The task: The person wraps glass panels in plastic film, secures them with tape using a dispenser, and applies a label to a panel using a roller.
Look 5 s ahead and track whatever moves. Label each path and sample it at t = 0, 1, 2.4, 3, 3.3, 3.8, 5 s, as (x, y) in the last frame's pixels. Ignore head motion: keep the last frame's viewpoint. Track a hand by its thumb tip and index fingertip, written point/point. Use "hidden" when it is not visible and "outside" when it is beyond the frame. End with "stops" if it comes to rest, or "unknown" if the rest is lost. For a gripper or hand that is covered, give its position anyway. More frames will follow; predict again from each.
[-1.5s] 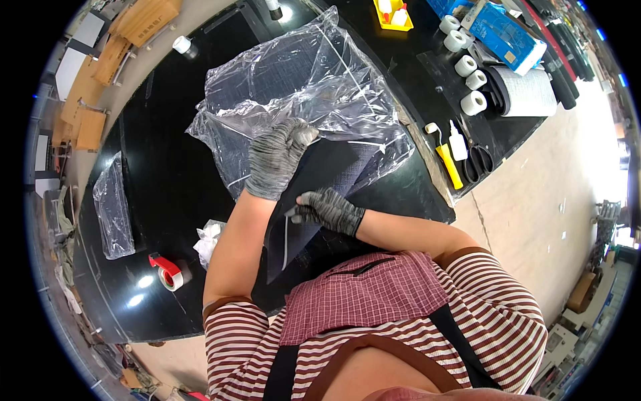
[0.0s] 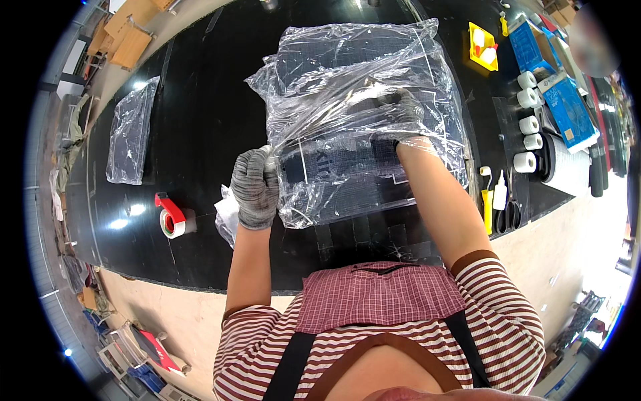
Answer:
dark grey mat with white border and Cooking print: (346, 150) (371, 132) (372, 126) (372, 127) (374, 126) (380, 217) (379, 221)
large clear plastic bag with dark mat inside: (361, 125) (365, 125) (369, 118) (368, 122) (368, 121) (366, 169) (366, 171)
left hand: (268, 156)/(267, 150) (282, 193)/(283, 187) (293, 169)/(293, 176) (285, 176)/(288, 179) (297, 161)/(299, 167) (300, 261)/(299, 255) (285, 280)/(281, 283)
right hand: (400, 84)/(388, 84) (381, 110)/(391, 88) (452, 144)/(450, 149) (457, 140)/(454, 148) (453, 139)/(450, 146) (450, 230)/(449, 228) (447, 236)/(455, 233)

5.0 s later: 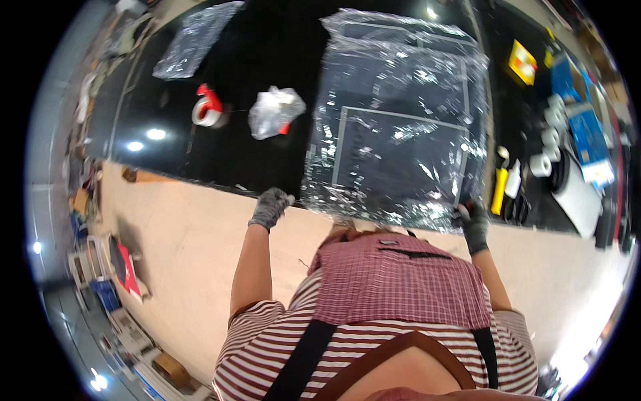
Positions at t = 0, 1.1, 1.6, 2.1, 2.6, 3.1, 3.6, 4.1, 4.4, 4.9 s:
red tape dispenser with clear tape roll: (207, 107) (232, 141) (448, 217) (449, 244) (436, 250) (459, 234) (444, 234) (438, 233) (437, 234) (500, 237)
left hand: (291, 198)/(286, 201) (230, 169)/(227, 157) (413, 241)/(422, 227) (427, 228)/(432, 221) (409, 239)/(413, 243) (315, 210)/(315, 212) (312, 200)/(297, 182) (309, 199)/(290, 182) (346, 201)/(335, 195) (339, 204)/(329, 196)
right hand: (458, 207)/(465, 208) (407, 220)/(411, 208) (438, 227)/(446, 200) (450, 261)/(465, 223) (447, 261)/(452, 229) (468, 248)/(468, 219) (462, 246)/(459, 220) (457, 247)/(455, 220) (453, 249)/(452, 219) (506, 248)/(508, 223)

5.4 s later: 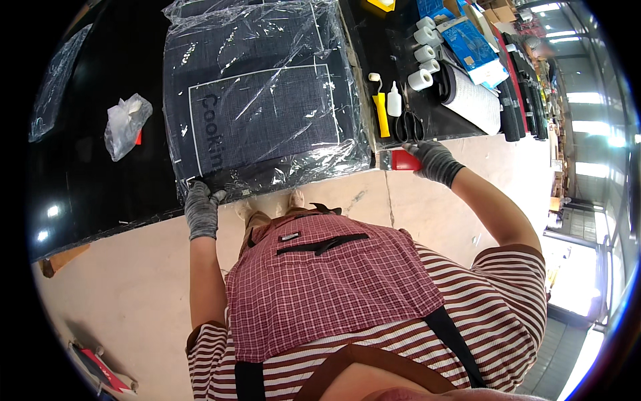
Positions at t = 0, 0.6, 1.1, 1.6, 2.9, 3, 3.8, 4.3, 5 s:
red tape dispenser with clear tape roll: (401, 160) (419, 154) (351, 188) (312, 204) (329, 182) (336, 181) (402, 140) (431, 123) (426, 121)
left hand: (218, 195)/(206, 189) (223, 191)/(213, 188) (267, 186)/(288, 193) (269, 206)/(270, 205) (220, 195)/(209, 193) (219, 196)/(209, 194) (211, 199)/(205, 194) (206, 194)/(202, 192) (181, 200)/(179, 204)
right hand: (418, 169)/(408, 144) (416, 150)/(411, 139) (371, 206)/(360, 165) (346, 209)/(327, 172) (356, 190)/(342, 160) (361, 189)/(347, 158) (396, 167)/(395, 158) (435, 116)/(432, 116) (371, 154)/(375, 158)

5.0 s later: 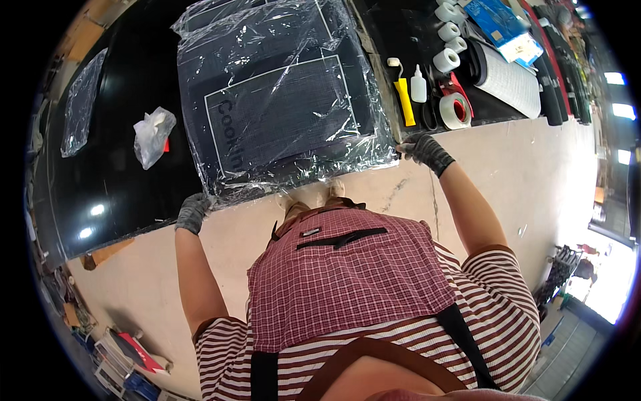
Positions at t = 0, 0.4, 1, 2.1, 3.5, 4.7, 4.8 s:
dark grey mat with white border and Cooking print: (280, 111) (280, 111) (280, 111) (280, 111) (284, 114) (237, 115) (237, 104)
large clear plastic bag with dark mat inside: (278, 96) (277, 96) (281, 94) (276, 92) (278, 83) (271, 95) (280, 93)
left hand: (212, 197)/(211, 201) (214, 197)/(213, 205) (205, 186)/(209, 190) (202, 190)/(197, 183) (219, 162)/(216, 155) (221, 158)/(219, 154) (212, 140)/(212, 135)
right hand: (399, 145)/(404, 149) (391, 150)/(395, 154) (393, 136)/(395, 141) (391, 143)/(397, 140) (367, 101)/(365, 100) (375, 81)/(379, 83) (378, 110)/(382, 113)

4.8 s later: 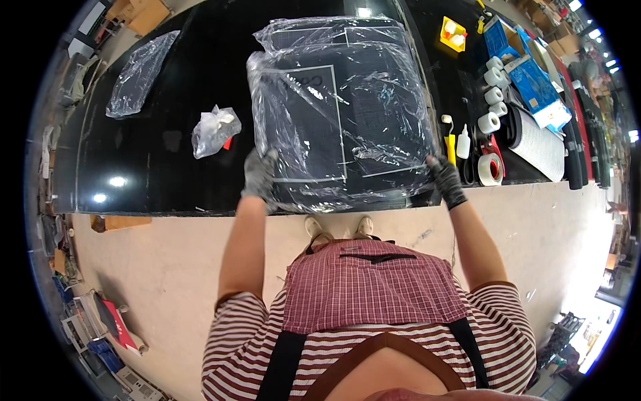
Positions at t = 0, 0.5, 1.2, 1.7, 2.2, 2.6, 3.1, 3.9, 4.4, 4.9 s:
red tape dispenser with clear tape roll: (490, 164) (490, 164) (490, 164) (480, 164) (478, 185) (438, 214) (376, 226) (391, 208) (433, 204) (457, 194)
left hand: (275, 152)/(275, 147) (261, 194)/(261, 196) (255, 201)/(256, 204) (225, 197)/(224, 196) (310, 173)/(312, 176) (388, 186)/(400, 204) (348, 219)/(350, 222) (266, 203)/(256, 209) (258, 206)/(241, 208) (256, 205)/(238, 209)
right hand: (427, 158)/(428, 161) (424, 194)/(425, 199) (442, 196)/(440, 199) (484, 165)/(490, 160) (475, 190)/(478, 173) (442, 223)/(451, 188) (395, 243)/(390, 205) (408, 223)/(403, 192) (446, 220)/(444, 191) (469, 197)/(465, 183)

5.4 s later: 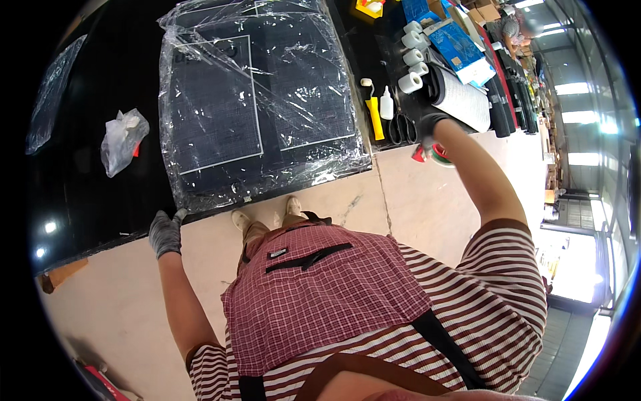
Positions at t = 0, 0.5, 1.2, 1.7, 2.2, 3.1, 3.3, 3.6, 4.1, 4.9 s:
dark grey mat with white border and Cooking print: (213, 103) (213, 103) (213, 103) (213, 103) (213, 103) (213, 103) (213, 103) (213, 103) (222, 82) (244, 52)
red tape dispenser with clear tape roll: (436, 153) (412, 123) stops
left hand: (183, 212)/(166, 222) (163, 220)/(161, 219) (168, 214)/(168, 208) (180, 207)/(180, 215) (169, 203)/(168, 206) (177, 199)/(177, 202) (164, 190)/(158, 187) (169, 180)/(170, 182) (169, 141)/(167, 137) (193, 189)/(194, 192)
right hand: (421, 136)/(416, 122) (418, 114)/(414, 113) (354, 159)/(360, 156) (363, 155)/(367, 160) (370, 148)/(371, 151) (353, 153)/(353, 155) (354, 129)/(355, 125) (345, 118)/(346, 118) (347, 109)/(346, 103) (351, 117)/(347, 122)

